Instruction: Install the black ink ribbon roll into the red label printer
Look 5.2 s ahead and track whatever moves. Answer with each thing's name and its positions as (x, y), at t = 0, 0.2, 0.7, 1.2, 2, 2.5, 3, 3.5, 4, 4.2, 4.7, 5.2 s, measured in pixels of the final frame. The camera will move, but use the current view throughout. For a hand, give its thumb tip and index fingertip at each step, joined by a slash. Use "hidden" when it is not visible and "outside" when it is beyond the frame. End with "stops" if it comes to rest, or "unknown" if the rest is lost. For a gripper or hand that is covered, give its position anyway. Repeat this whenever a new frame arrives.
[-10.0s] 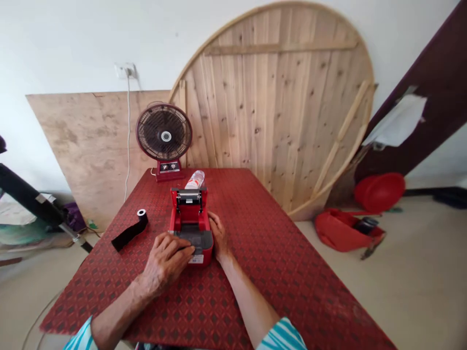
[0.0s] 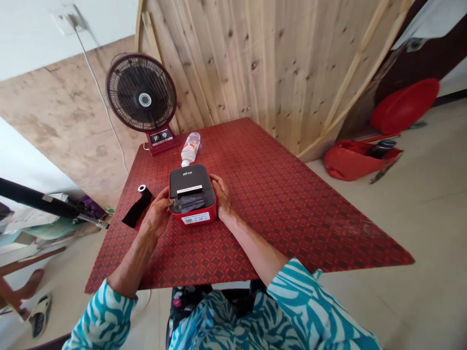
black ribbon roll with white core: (144, 193) (144, 193) (144, 193) (144, 193) (144, 193) (144, 193) (144, 193) (141, 189) (141, 190) (138, 185) (193, 180) (197, 184)
black ribbon roll with white core: hidden hidden (188, 189) (188, 189) (191, 187) (149, 166) (160, 176) stops
left hand: (174, 202)/(176, 185) (174, 200)/(176, 185) (175, 200)/(176, 185) (179, 185)/(180, 178) (189, 192)/(195, 187) (149, 171)/(148, 162) (160, 180)/(160, 173) (144, 196)/(146, 189) (146, 195)/(145, 191) (143, 193)/(143, 188) (190, 191)/(194, 182) (190, 187)/(194, 184)

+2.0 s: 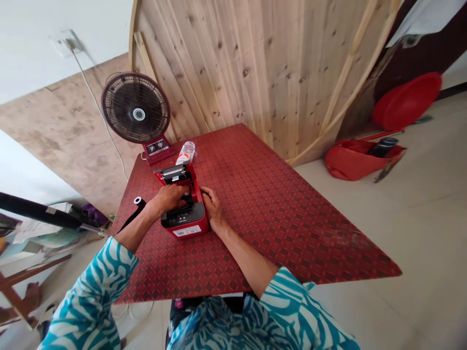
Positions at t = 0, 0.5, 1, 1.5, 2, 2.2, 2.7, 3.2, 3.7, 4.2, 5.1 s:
black ribbon roll with white core: (139, 203) (139, 203) (139, 203) (135, 205) (134, 206) (129, 204) (180, 197) (182, 203) (173, 203) (167, 204) hidden
black ribbon roll with white core: (184, 200) (142, 182) (155, 189) stops
left hand: (183, 204)/(188, 199) (143, 186)/(143, 177) (156, 192)/(156, 185) (141, 209)/(143, 201) (142, 208)/(142, 203) (137, 208)/(139, 202) (182, 204)/(187, 195) (181, 201)/(186, 197) (183, 215)/(188, 213) (184, 233)/(187, 223) (171, 223)/(170, 208)
right hand: (204, 194)/(198, 189) (204, 195)/(200, 189) (205, 195)/(201, 190) (205, 195)/(202, 190) (204, 195)/(201, 190) (204, 195)/(200, 189) (204, 194)/(198, 189) (204, 195)/(199, 189) (204, 196)/(200, 190) (206, 187)/(204, 181) (197, 192)/(196, 182)

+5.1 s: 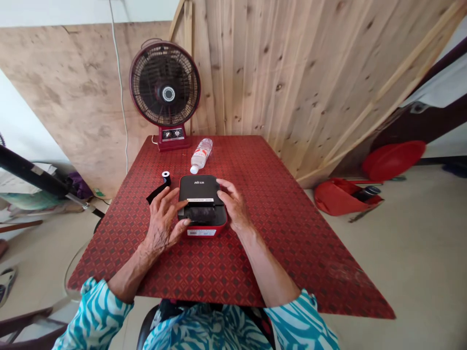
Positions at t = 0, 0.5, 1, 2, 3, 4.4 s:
black ribbon roll with white core: hidden hidden hidden (203, 201) (162, 174) hidden
left hand: (188, 218)/(187, 202) (177, 210)/(177, 191) (180, 210)/(178, 190) (201, 196)/(207, 195) (163, 182)/(161, 167) (161, 176)/(168, 167)
right hand: (218, 191)/(216, 181) (226, 193)/(221, 186) (222, 195)/(218, 190) (221, 195)/(216, 188) stops

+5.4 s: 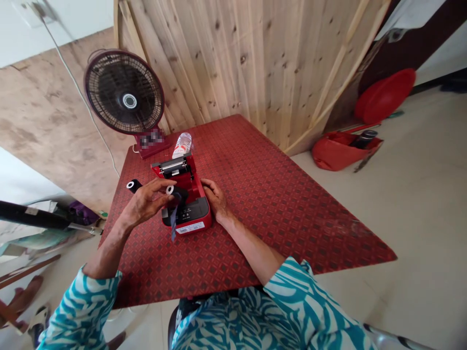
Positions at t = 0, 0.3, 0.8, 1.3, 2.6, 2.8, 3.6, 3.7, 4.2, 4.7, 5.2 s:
black ribbon roll with white core: (175, 193) (178, 196) (185, 201) (180, 204) (174, 190) (185, 194) (186, 197) (185, 197) (183, 198) (183, 199) (183, 203)
left hand: (173, 197)/(175, 184) (167, 202)/(169, 188) (177, 209)/(177, 197) (166, 211)/(174, 201) (174, 195)/(170, 189) (185, 190)/(183, 191) (189, 195)/(192, 184) (190, 195)/(192, 186) (167, 202)/(167, 186) (178, 218)/(181, 216) (180, 233)/(185, 230)

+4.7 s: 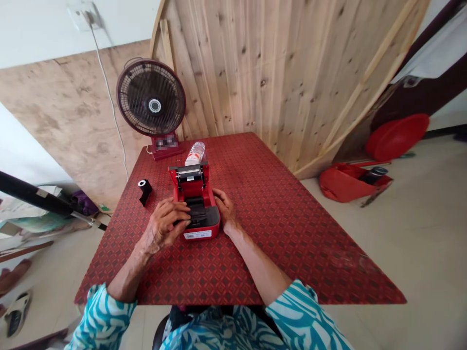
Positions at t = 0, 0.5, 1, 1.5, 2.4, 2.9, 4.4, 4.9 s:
left hand: (188, 222)/(191, 220) (188, 237)/(193, 234) (187, 239)/(191, 238) (178, 232)/(182, 214) (171, 210)/(173, 196) (177, 217)/(176, 195) (196, 200)/(201, 201) (188, 191)/(193, 188)
right hand: (213, 197)/(209, 190) (214, 198)/(212, 192) (209, 165)/(200, 170) (209, 192)/(208, 183) (217, 192)/(213, 187) unknown

